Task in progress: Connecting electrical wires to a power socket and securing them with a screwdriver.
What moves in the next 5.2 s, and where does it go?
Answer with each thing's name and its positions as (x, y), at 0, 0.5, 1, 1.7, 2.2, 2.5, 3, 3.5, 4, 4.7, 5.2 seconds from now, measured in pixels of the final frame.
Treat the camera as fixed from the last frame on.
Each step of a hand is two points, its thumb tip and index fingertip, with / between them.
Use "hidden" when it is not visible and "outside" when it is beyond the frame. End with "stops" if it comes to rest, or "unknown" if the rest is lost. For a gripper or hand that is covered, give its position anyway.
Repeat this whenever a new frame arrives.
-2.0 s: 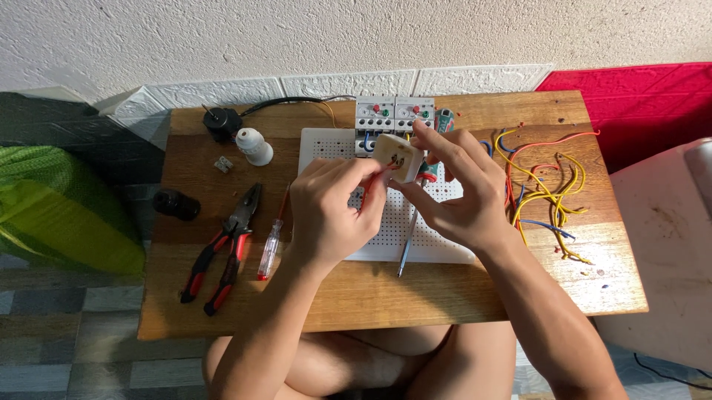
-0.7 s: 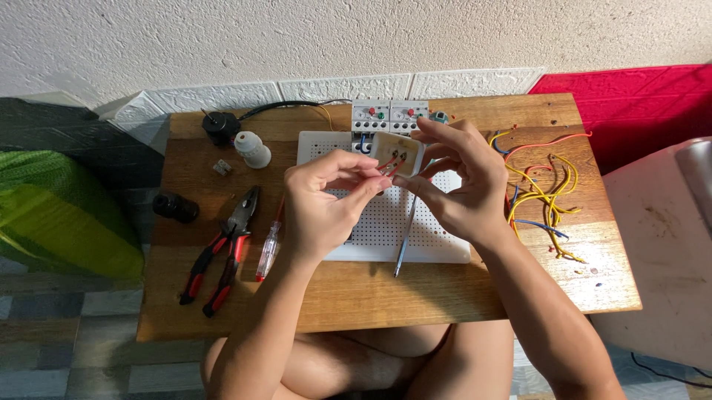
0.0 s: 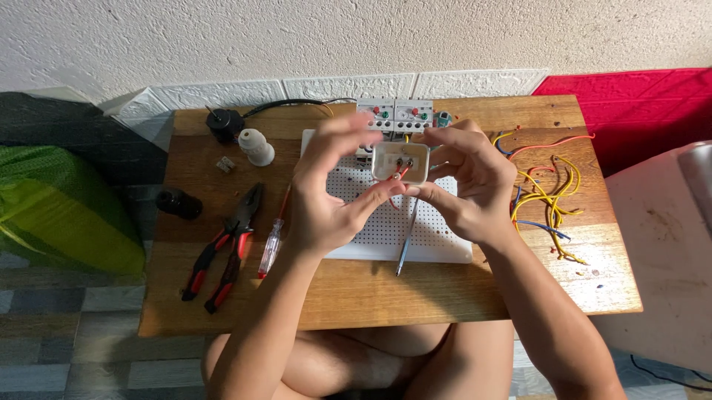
white power socket with red wires: (400, 162) (397, 165) (398, 163) (386, 168) (385, 165) (387, 162) (391, 164) (373, 144) (369, 151) (367, 151) (402, 187)
long green-handled screwdriver: (417, 204) (417, 204) (417, 204) (417, 204) (417, 204) (417, 204) (417, 204) (417, 204) (417, 204) (449, 193) (542, 147)
left hand: (405, 181)/(381, 138) (403, 192)/(381, 133) (406, 199)/(387, 136) (394, 189)/(388, 147) (394, 193)/(384, 146) (398, 191)/(384, 142) (397, 189)/(385, 142) (364, 156)/(361, 130) (348, 147)/(361, 137) (346, 147)/(361, 142) (402, 209)/(405, 173)
right hand: (408, 189)/(429, 132) (404, 186)/(403, 182) (408, 177)/(404, 178) (402, 184)/(404, 136) (403, 169)/(399, 155) (406, 166)/(396, 158) (411, 168)/(399, 163) (404, 155)/(394, 146) (420, 175)/(450, 129) (431, 171)/(453, 117) (536, 135)/(630, 40)

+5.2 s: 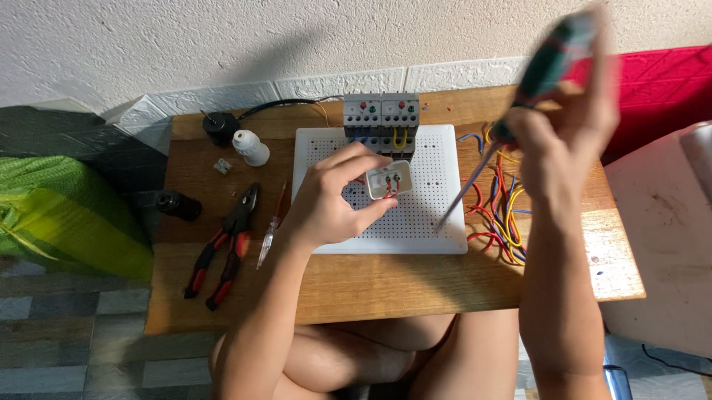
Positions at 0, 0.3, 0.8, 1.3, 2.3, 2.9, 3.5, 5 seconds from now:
white power socket with red wires: (388, 180) (383, 177) (382, 176) (383, 175) (373, 162) (343, 144) stops
long green-handled screwdriver: (506, 131) (560, 126) (544, 134) (545, 132) (489, 100) (452, 62) (454, 73) (458, 50)
left hand: (390, 202)/(390, 166) (387, 196)/(388, 164) (388, 196)/(387, 163) (390, 197)/(387, 164) (377, 177)/(373, 149) (356, 158)/(337, 133) (353, 156)/(333, 129) (353, 155)/(333, 129)
right hand: (521, 120)/(605, 18) (577, 132)/(685, 80) (550, 146)/(643, 121) (550, 143)/(602, 107) (568, 49)/outside (694, 25)/(654, 13) (609, 4)/outside outside

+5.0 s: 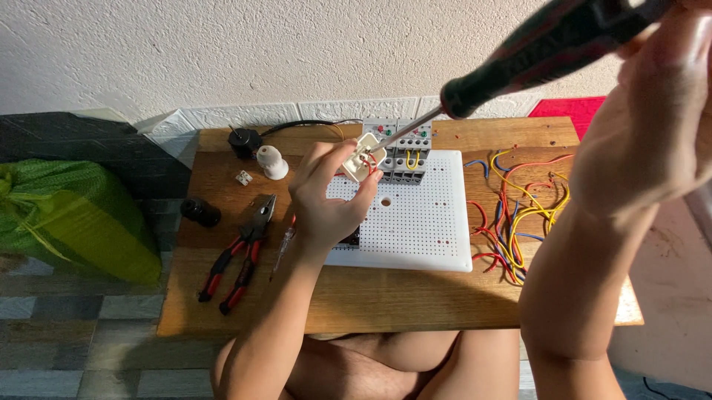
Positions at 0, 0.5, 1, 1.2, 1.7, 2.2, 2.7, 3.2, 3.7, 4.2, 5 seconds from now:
long green-handled screwdriver: (489, 80) (483, 79) (488, 78) (486, 79) (488, 78) (488, 79) (484, 82) (486, 84) (487, 83) (489, 83) (474, 82)
right hand: (649, 38)/outside (631, 34)/outside (643, 47)/outside (598, 34)/outside (637, 34)/outside (636, 38)/outside (636, 47)/(596, 16) (618, 41)/(608, 3) (615, 35)/outside (580, 25)/(606, 16) (607, 43)/outside

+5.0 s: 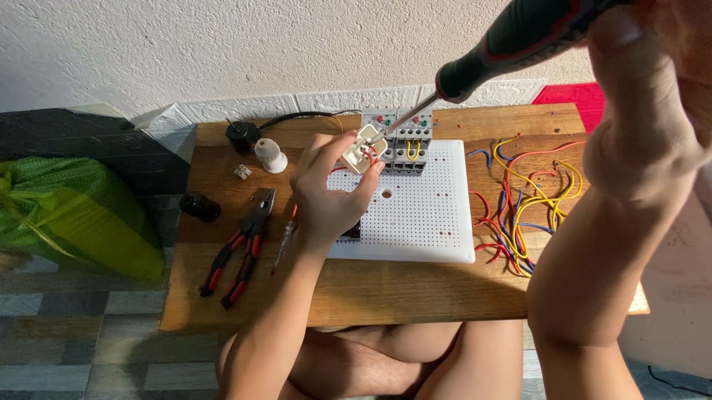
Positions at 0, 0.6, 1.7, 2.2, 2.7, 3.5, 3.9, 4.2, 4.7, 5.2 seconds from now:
right hand: (615, 22)/outside (583, 22)/outside (596, 7)/outside (594, 14)/outside (562, 21)/outside (571, 38)/outside (534, 22)/outside (562, 9)/outside (571, 8)/outside (570, 19)/outside

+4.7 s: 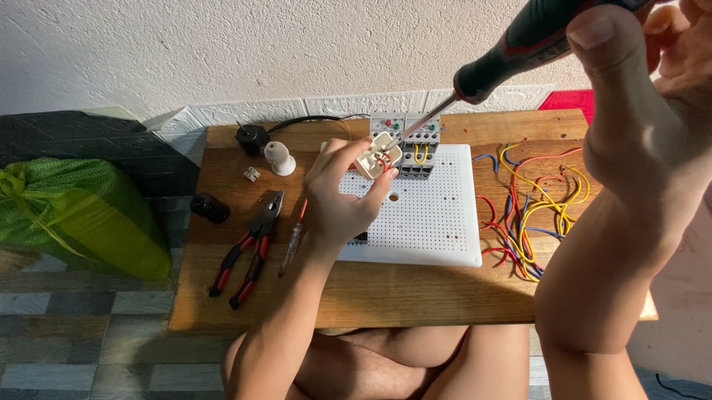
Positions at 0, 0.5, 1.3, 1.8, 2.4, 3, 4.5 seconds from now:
white power socket with red wires: (378, 156) (379, 156) (358, 136) (381, 151) (372, 168) (372, 170) (366, 159)
long green-handled screwdriver: (491, 70) (489, 72) (484, 113) (429, 168) (431, 183) (427, 189) (416, 185)
left hand: (388, 169)/(374, 142) (388, 170)/(374, 144) (345, 146)/(346, 119) (355, 146)/(376, 144) (397, 191)/(388, 144) (400, 190)/(381, 144) (362, 166)/(373, 121)
right hand: (577, 15)/outside (576, 25)/outside (437, 122)/(451, 66) (388, 172)/(395, 134) (400, 174)/(396, 155) (397, 171)/(401, 172) (388, 180)/(388, 162)

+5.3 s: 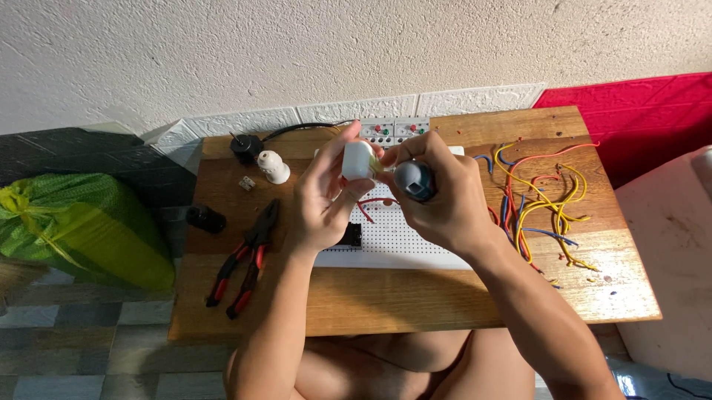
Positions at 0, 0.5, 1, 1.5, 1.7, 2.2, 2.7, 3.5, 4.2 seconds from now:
white power socket with red wires: (359, 161) (359, 171) (357, 167) (361, 167) (360, 168) (372, 177) (378, 169) (414, 256) (414, 256)
long green-handled screwdriver: (413, 180) (421, 185) (414, 188) (413, 190) (416, 188) (445, 173) (444, 170) (439, 185) (451, 158)
left hand: (377, 180)/(357, 123) (360, 180)/(367, 130) (355, 182)/(361, 136) (357, 178)/(363, 135) (358, 177)/(364, 133) (392, 189)/(374, 144) (396, 193)/(369, 133) (389, 207)/(394, 185) (465, 348)/(442, 307)
right hand: (387, 172)/(399, 165) (379, 181)/(387, 165) (379, 183)/(389, 165) (374, 184)/(384, 167) (371, 186)/(381, 166) (396, 185)/(400, 150) (398, 191)/(406, 155) (397, 197)/(400, 179) (412, 153)/(425, 144)

